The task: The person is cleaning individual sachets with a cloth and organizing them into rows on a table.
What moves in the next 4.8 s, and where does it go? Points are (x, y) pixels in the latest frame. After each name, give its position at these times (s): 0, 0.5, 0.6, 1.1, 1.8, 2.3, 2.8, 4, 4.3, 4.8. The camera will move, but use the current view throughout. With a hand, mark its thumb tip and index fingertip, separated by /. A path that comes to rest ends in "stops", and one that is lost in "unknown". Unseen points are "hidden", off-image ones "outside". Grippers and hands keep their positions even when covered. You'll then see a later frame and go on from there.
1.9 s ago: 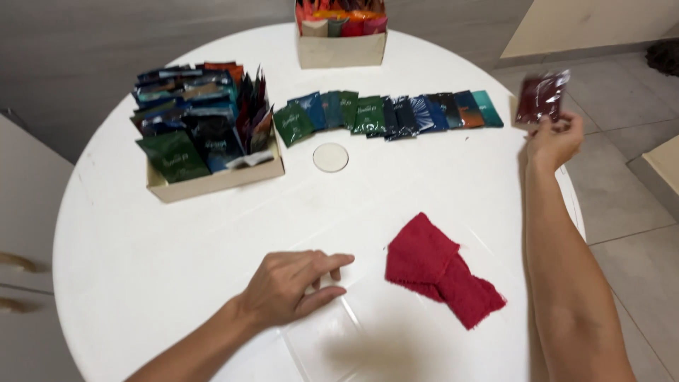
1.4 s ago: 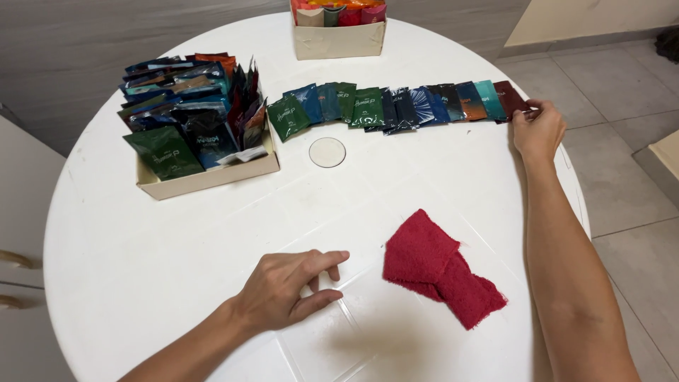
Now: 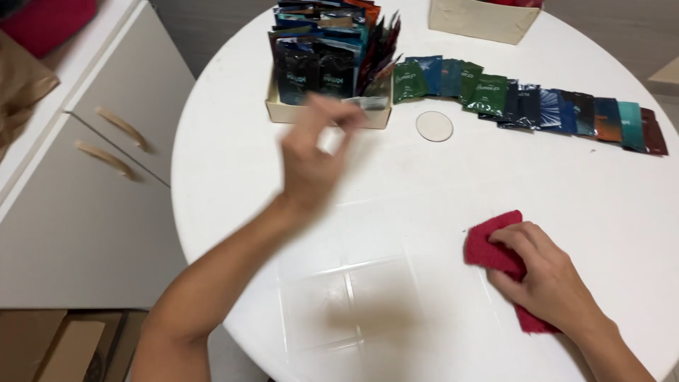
red cloth: (507, 258) (443, 230) (441, 233) (548, 238) (503, 245) (498, 253) (498, 253) (498, 253) (498, 253) (505, 248)
green sachet: (345, 109) (395, 222) (403, 239) (451, 231) (467, 241) (476, 260) (448, 136) (413, 125) stops
black and blue Kaiak sachet: (297, 74) (297, 74) (297, 74) (297, 74) (297, 74) (297, 74) (297, 74) (393, 81) (436, 240) (433, 232)
left hand: (357, 125)/(360, 121) (413, 227)/(413, 225) (413, 227)/(411, 226) (427, 217)/(426, 217) (430, 233)/(435, 233) (450, 265)/(450, 258) (445, 323)/(418, 296) (426, 213)/(427, 213) (420, 202)/(425, 215) (413, 208)/(402, 214)
right hand: (494, 271)/(495, 238) (427, 257)/(428, 241) (432, 260)/(429, 247) (548, 232)/(555, 224) (487, 268)/(487, 229) (503, 274)/(505, 267) (463, 141)/(472, 146) (420, 73)/(432, 59) (457, 221)/(452, 203) (493, 249)/(480, 229)

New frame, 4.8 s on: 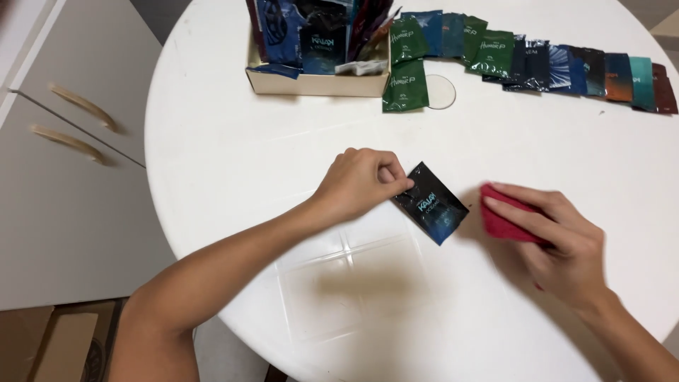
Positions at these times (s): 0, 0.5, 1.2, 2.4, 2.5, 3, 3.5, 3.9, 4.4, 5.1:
red cloth: (509, 220) (479, 228) (478, 245) (488, 281) (488, 281) (488, 281) (488, 281) (477, 266) (457, 206) (478, 256)
black and blue Kaiak sachet: (431, 204) (418, 212) (437, 237) (438, 88) stops
blue sachet: (275, 71) (275, 71) (275, 71) (275, 71) (275, 71) (287, 25) (446, 223) (434, 195) (412, 194) (452, 250)
left hand: (411, 182)/(399, 188) (411, 194)/(401, 197) (441, 213)/(431, 209) (454, 257)/(443, 233) (452, 263)/(444, 236) (439, 203)/(440, 199) (430, 189)/(428, 194) (411, 181)/(398, 182) (403, 195)/(399, 194) (460, 282)/(445, 280)
right hand: (497, 221)/(485, 201) (461, 253)/(437, 223) (458, 249)/(451, 220) (454, 43)/(467, 48) (417, 11)/(424, 17) (320, 11)/(321, 10) (447, 199)/(456, 182) (480, 280)/(483, 262) (426, 227)/(439, 206) (472, 287)/(480, 274)

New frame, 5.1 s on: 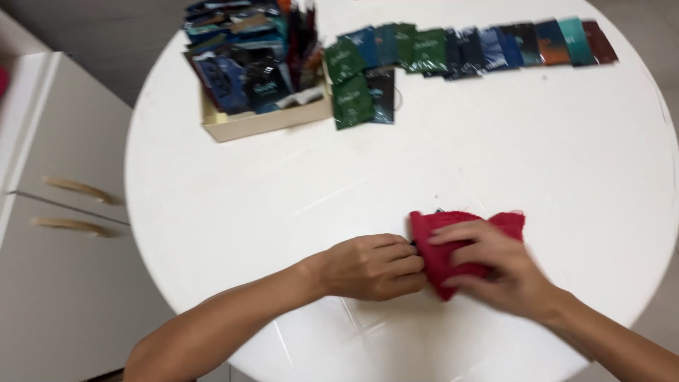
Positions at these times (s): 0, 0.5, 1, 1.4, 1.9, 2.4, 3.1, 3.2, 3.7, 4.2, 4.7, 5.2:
red cloth: (456, 244) (487, 233) (482, 229) (482, 229) (482, 229) (482, 229) (527, 213) (487, 211) (450, 194) (476, 191) (445, 209) (466, 205)
blue sachet: (416, 246) (428, 244) (451, 97) (408, 89) stops
silver sachet: (300, 99) (300, 99) (300, 99) (300, 99) (300, 99) (393, 144) (419, 203) (413, 218) (404, 223) (412, 212) (388, 213) (411, 178)
left hand: (424, 275)/(414, 276) (383, 244)/(400, 239) (409, 268)/(408, 240) (411, 283)/(415, 254) (407, 279)/(414, 243) (350, 155)/(368, 170) (383, 208)/(386, 197) (384, 208)/(387, 199) (393, 224)/(389, 209) (397, 216)/(385, 212) (405, 235)/(390, 250) (372, 191)/(361, 186)
right hand: (452, 276)/(455, 262) (472, 282)/(470, 223) (459, 117)/(475, 117) (409, 101)/(426, 96) (329, 93)/(328, 68) (431, 150)/(429, 146) (530, 209)/(534, 196) (490, 212)/(497, 200) (443, 224)/(433, 200) (463, 197)/(464, 177) (425, 245)/(402, 203) (437, 235)/(422, 186)

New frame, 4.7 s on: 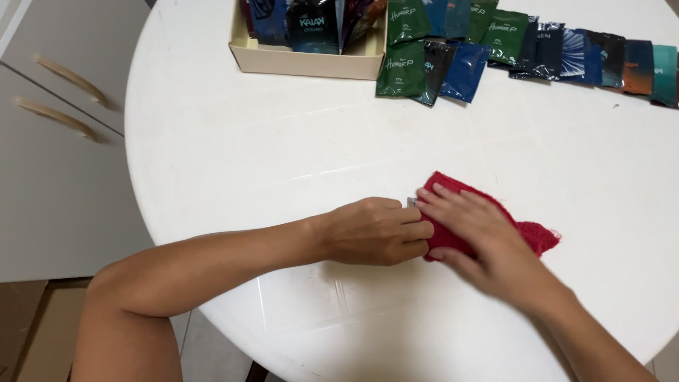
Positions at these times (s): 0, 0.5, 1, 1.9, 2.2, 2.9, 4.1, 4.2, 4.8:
red cloth: (475, 218) (502, 220) (478, 240) (478, 240) (478, 240) (485, 230) (480, 262) (527, 238) (483, 233)
silver sachet: (413, 204) (458, 175) (512, 116) (492, 90) stops
orange and navy sachet: hidden hidden hidden (390, 4) (381, 23) (396, 161) (441, 213) (459, 210) (432, 265)
left hand: (423, 232)/(402, 243) (410, 177)/(399, 168) (428, 203)/(426, 174) (429, 207)/(429, 203) (424, 194)/(423, 181) (396, 140)/(393, 123) (414, 201)/(416, 179) (429, 216)/(433, 208) (424, 255)/(413, 253)
right hand: (439, 248)/(428, 197) (456, 241)/(456, 186) (529, 125)/(526, 146) (389, 12)/outside (414, 30)/(417, 17) (450, 249)/(451, 214) (483, 267)/(472, 255) (541, 230)/(525, 231) (462, 267)/(452, 244)

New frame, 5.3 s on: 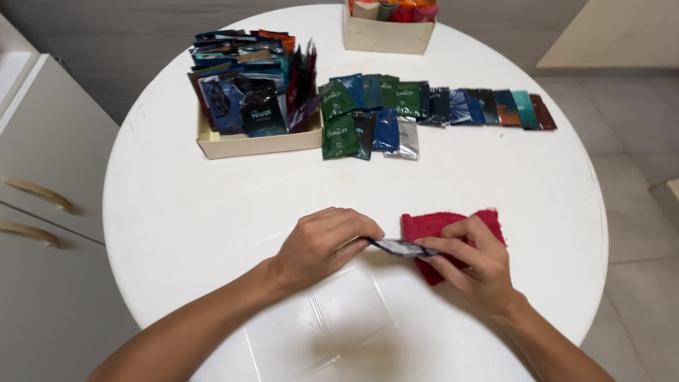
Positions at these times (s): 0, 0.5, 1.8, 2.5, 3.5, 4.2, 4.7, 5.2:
red cloth: (446, 236) (446, 236) (446, 236) (443, 257) (417, 267) (405, 239) (419, 225) (415, 230)
orange and navy sachet: (403, 248) (446, 152) (433, 138) stops
purple sachet: (306, 111) (306, 111) (391, 169) (367, 212) (380, 235) (392, 279) (383, 218) (478, 138)
left hand: (377, 240)/(383, 236) (382, 246)/(384, 224) (364, 220)/(362, 216) (352, 206)/(350, 206) (364, 230)/(357, 229) (385, 258)/(387, 260) (356, 207)/(358, 205) (380, 234)/(378, 218)
right hand: (426, 254)/(423, 235) (453, 157)/(464, 154) (419, 175)/(418, 168) (434, 287)/(430, 261) (413, 269)/(415, 258) (400, 268)/(392, 255) (414, 260)/(399, 206) (490, 155)/(491, 154)

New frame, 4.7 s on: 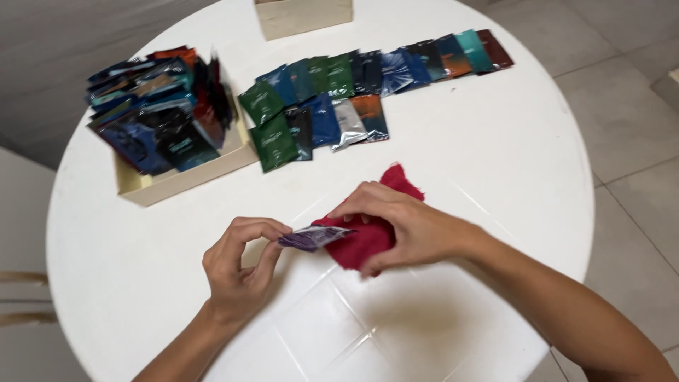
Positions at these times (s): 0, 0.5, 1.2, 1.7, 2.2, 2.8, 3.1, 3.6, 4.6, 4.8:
red cloth: (366, 225) (367, 229) (367, 229) (367, 229) (366, 228) (327, 241) (373, 243) (400, 244) (376, 280) (376, 280)
purple sachet: (314, 238) (406, 109) (383, 116) stops
black and blue Kaiak sachet: (185, 143) (185, 143) (185, 143) (171, 149) (279, 177) (323, 228) (340, 249) (369, 272) (428, 156) (457, 107)
left hand: (280, 234)/(277, 236) (315, 256)/(309, 238) (124, 183)/(126, 185) (155, 124)/(138, 121) (241, 165)/(235, 169) (305, 246)/(303, 243) (313, 244)/(306, 247) (341, 283)/(339, 289) (317, 322)/(297, 308) (328, 321)/(314, 315)
right hand: (358, 274)/(329, 218) (433, 118)/(434, 117) (426, 98)/(434, 102) (422, 94)/(424, 103) (372, 268)/(345, 234) (330, 259)/(323, 231) (383, 257)/(377, 241) (406, 253)/(400, 224) (448, 167)/(450, 171) (467, 115)/(476, 117)

